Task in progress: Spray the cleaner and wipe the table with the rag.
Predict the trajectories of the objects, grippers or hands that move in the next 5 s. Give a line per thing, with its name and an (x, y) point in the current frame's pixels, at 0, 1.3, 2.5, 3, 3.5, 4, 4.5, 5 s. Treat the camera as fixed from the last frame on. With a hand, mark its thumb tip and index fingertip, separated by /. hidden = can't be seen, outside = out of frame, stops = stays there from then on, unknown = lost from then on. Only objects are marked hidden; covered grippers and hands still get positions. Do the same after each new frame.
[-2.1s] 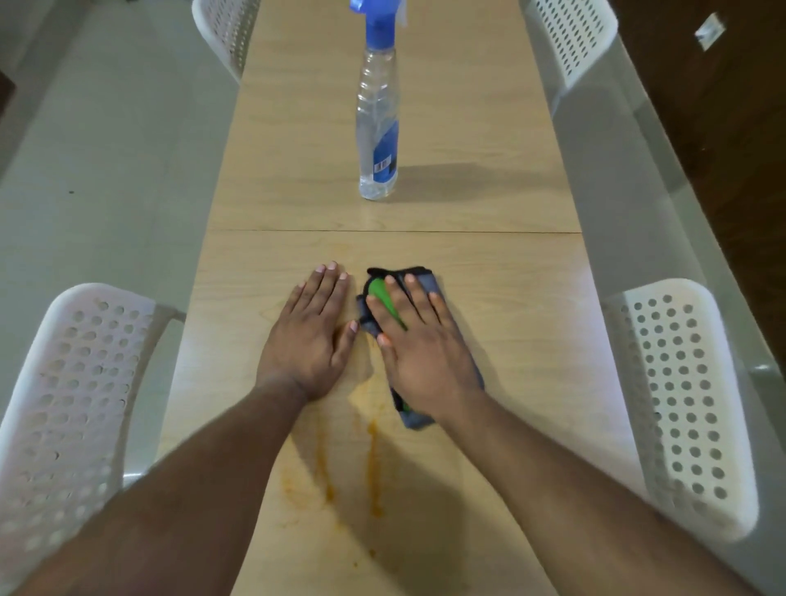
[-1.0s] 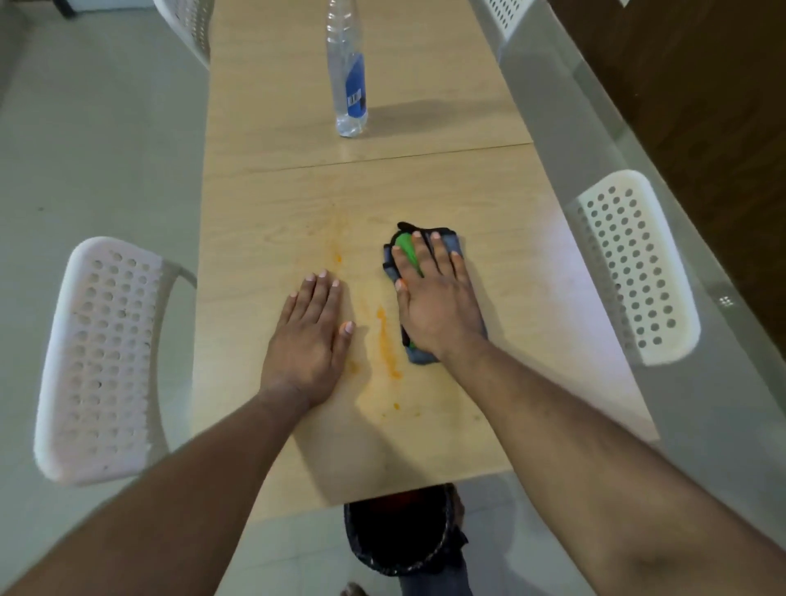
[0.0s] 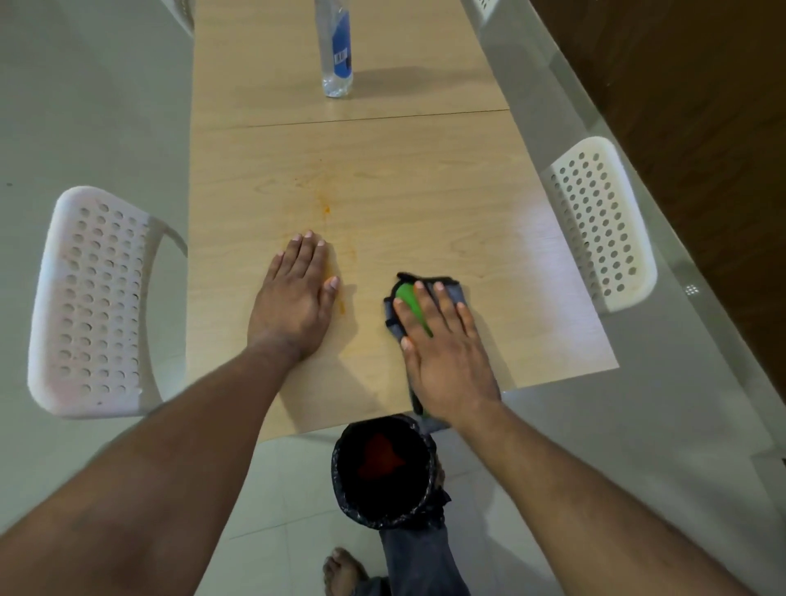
grey and green rag: (434, 344) (375, 180) (376, 305) (340, 355) (308, 325) (326, 233) (327, 196) (307, 214)
left hand: (332, 274)/(317, 239) (300, 207)/(282, 170) (255, 263)/(243, 227) (251, 270)/(240, 232) (244, 269)/(234, 233) (240, 203)/(225, 169) stops
right hand: (410, 338)/(406, 296) (353, 171)/(349, 143) (355, 296)/(351, 257) (313, 355)/(306, 309) (280, 318)/(280, 275) (299, 218)/(303, 188) (304, 184)/(305, 155) (281, 209)/(276, 175)

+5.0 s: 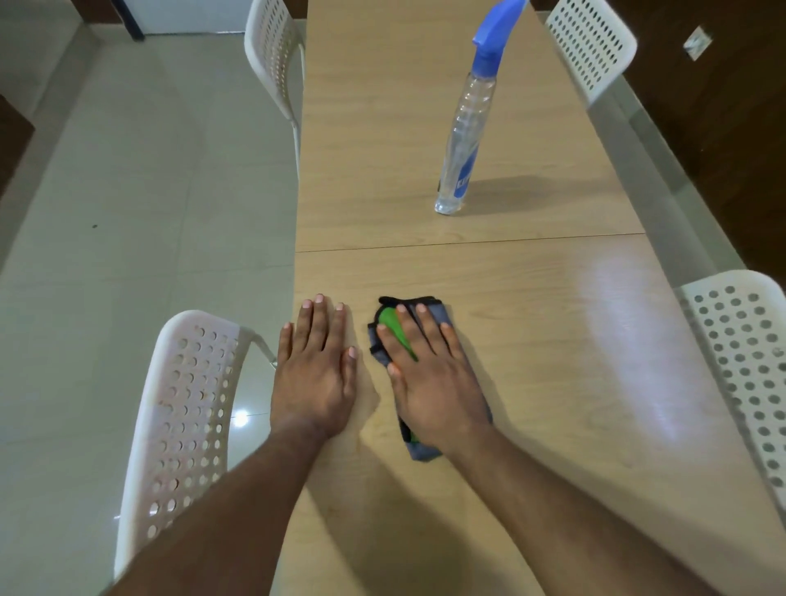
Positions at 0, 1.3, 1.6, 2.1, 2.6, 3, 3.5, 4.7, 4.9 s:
grey and green rag: (422, 371) (403, 413) (403, 587) (397, 563) (352, 585) outside outside (327, 309) (321, 323)
left hand: (347, 347)/(336, 303) (436, 393)/(399, 347) (421, 552)/(376, 492) (408, 529)/(333, 505) (341, 545)/(264, 553) outside (368, 582)/(285, 557) (345, 286)/(317, 245) (342, 307)/(316, 265)
right hand: (394, 364)/(389, 320) (456, 425)/(452, 385) (449, 438)/(444, 393) (420, 481)/(404, 436) (402, 492)/(397, 438) (402, 481)/(399, 428) (395, 489)/(399, 428) (392, 345)/(396, 308) (395, 342)/(400, 304)

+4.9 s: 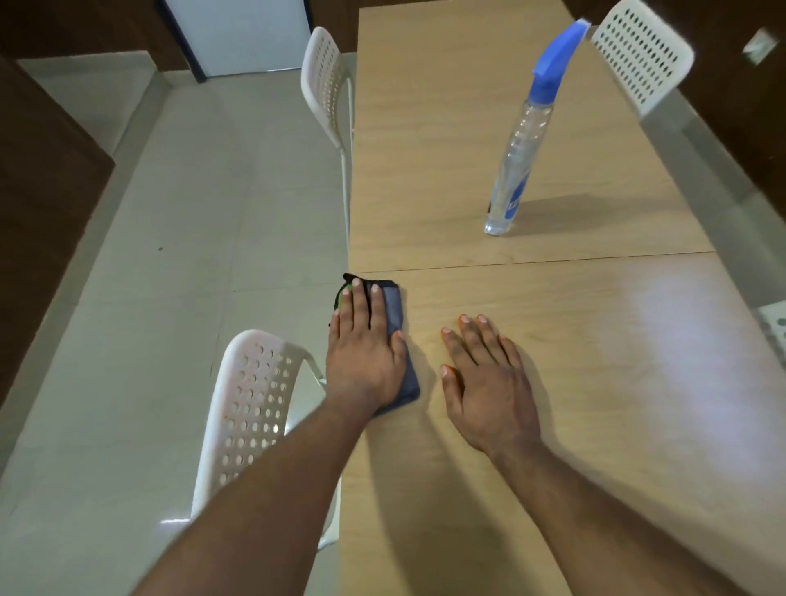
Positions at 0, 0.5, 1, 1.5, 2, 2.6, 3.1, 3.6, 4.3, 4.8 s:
grey and green rag: (375, 344) (410, 342) (406, 316) (375, 405) outside (511, 594) (441, 413) (564, 534) outside outside
left hand: (395, 329)/(370, 287) (439, 336)/(429, 290) (432, 307)/(414, 265) (400, 398)/(381, 346) outside/(412, 530) (555, 592)/(525, 511) (476, 406)/(443, 353) (607, 542)/(585, 463) outside/(637, 572) outside/(658, 515)
right hand: (449, 365)/(453, 326) (472, 358)/(485, 325) (473, 362)/(484, 329) (497, 418)/(502, 375) (577, 541)/(572, 477) (582, 538)/(572, 473) (594, 522)/(600, 464) (678, 535)/(653, 489) (722, 581)/(675, 516) outside

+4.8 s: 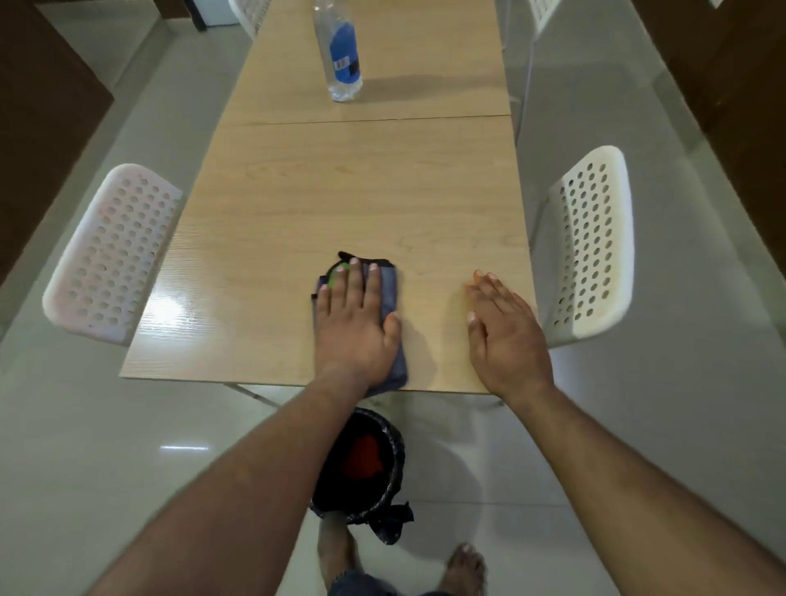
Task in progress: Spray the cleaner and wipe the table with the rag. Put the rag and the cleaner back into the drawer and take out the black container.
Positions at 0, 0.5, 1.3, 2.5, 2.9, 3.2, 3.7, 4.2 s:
grey and green rag: (360, 324) (509, 351) (632, 489) outside outside outside outside outside
left hand: (391, 311)/(365, 264) (586, 371)/(530, 294) (643, 482)/(670, 407) outside outside outside outside outside
right hand: (478, 312)/(472, 283) (596, 371)/(590, 352) (673, 450)/(638, 436) outside outside outside outside outside

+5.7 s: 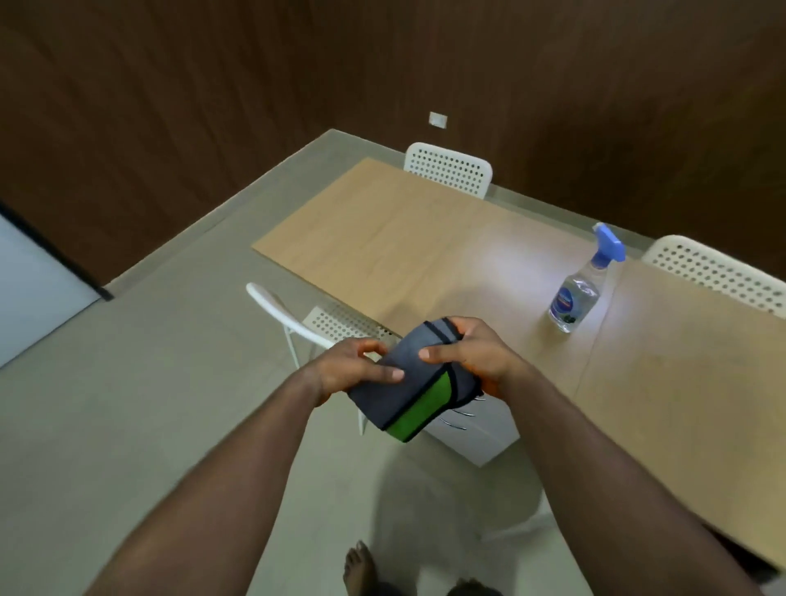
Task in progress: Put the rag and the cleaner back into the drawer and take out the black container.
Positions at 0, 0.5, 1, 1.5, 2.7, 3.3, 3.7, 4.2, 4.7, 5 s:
grey and green rag: (415, 381) (439, 363) (455, 359) (461, 347) (447, 420) (469, 433) (474, 419) (427, 403) (411, 407) (413, 408)
white drawer with metal handle: (467, 412) (467, 412) (467, 412) (467, 412) (467, 412) (461, 389) (435, 407) (428, 437) (426, 449) (426, 449)
left hand: (404, 374)/(395, 367) (438, 352)/(444, 340) (464, 329)/(457, 302) (450, 333)/(468, 302) (444, 378)/(445, 375) (434, 407)/(449, 389) (420, 400)/(429, 395) (401, 407)/(396, 374) (396, 409)/(401, 367) (398, 411)/(404, 368)
right hand: (420, 357)/(424, 341) (457, 314)/(457, 306) (479, 333)/(476, 341) (471, 328)/(480, 329) (444, 397)/(451, 392) (467, 417)/(479, 411) (472, 403)/(481, 395) (426, 390)/(428, 389) (411, 402)/(420, 401) (407, 400)/(427, 406)

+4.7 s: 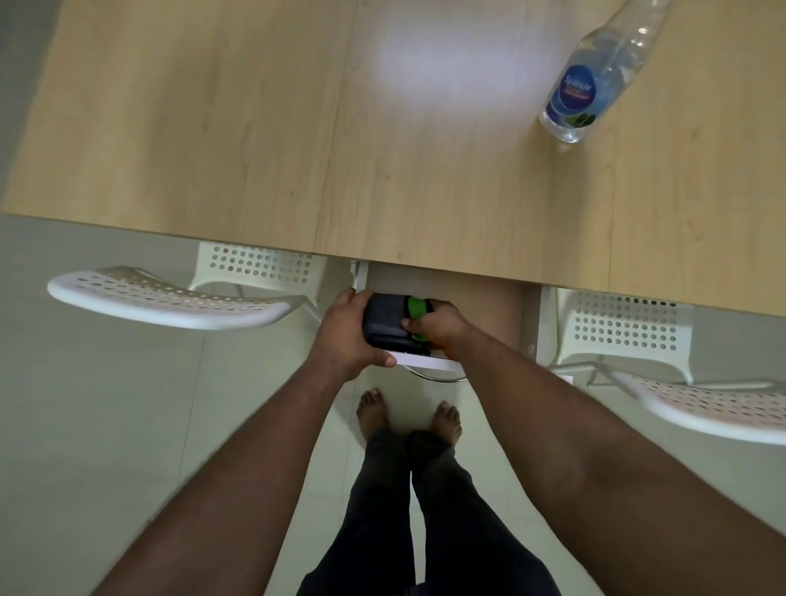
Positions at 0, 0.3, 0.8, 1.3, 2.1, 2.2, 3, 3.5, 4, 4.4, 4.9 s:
clear spray bottle with blue nozzle: (599, 68) (599, 68) (599, 68) (600, 57) (590, 108) (586, 131) (532, 357) (495, 393) (482, 330) (478, 335) (491, 314)
white drawer with metal handle: (435, 364) (435, 364) (435, 364) (435, 364) (435, 364) (435, 364) (442, 369) (435, 399) (435, 399) (435, 399) (447, 366)
left hand: (395, 364)/(370, 298) (399, 368)/(376, 299) (446, 273)/(434, 220) (516, 220)/(502, 131) (510, 221)/(497, 147) (505, 234)/(492, 165) (446, 379)/(443, 366) (443, 408)/(423, 343) (444, 406)/(422, 337) (441, 398)/(426, 347) (444, 363)/(406, 366)
right hand: (400, 328)/(409, 318) (395, 331)/(421, 322) (472, 261)/(485, 269) (565, 124)/(604, 106) (558, 146)/(581, 134) (553, 172)/(575, 160) (501, 403)/(513, 378) (481, 410)/(483, 398) (474, 349)/(481, 345) (474, 364)/(483, 353) (507, 375)/(505, 385)

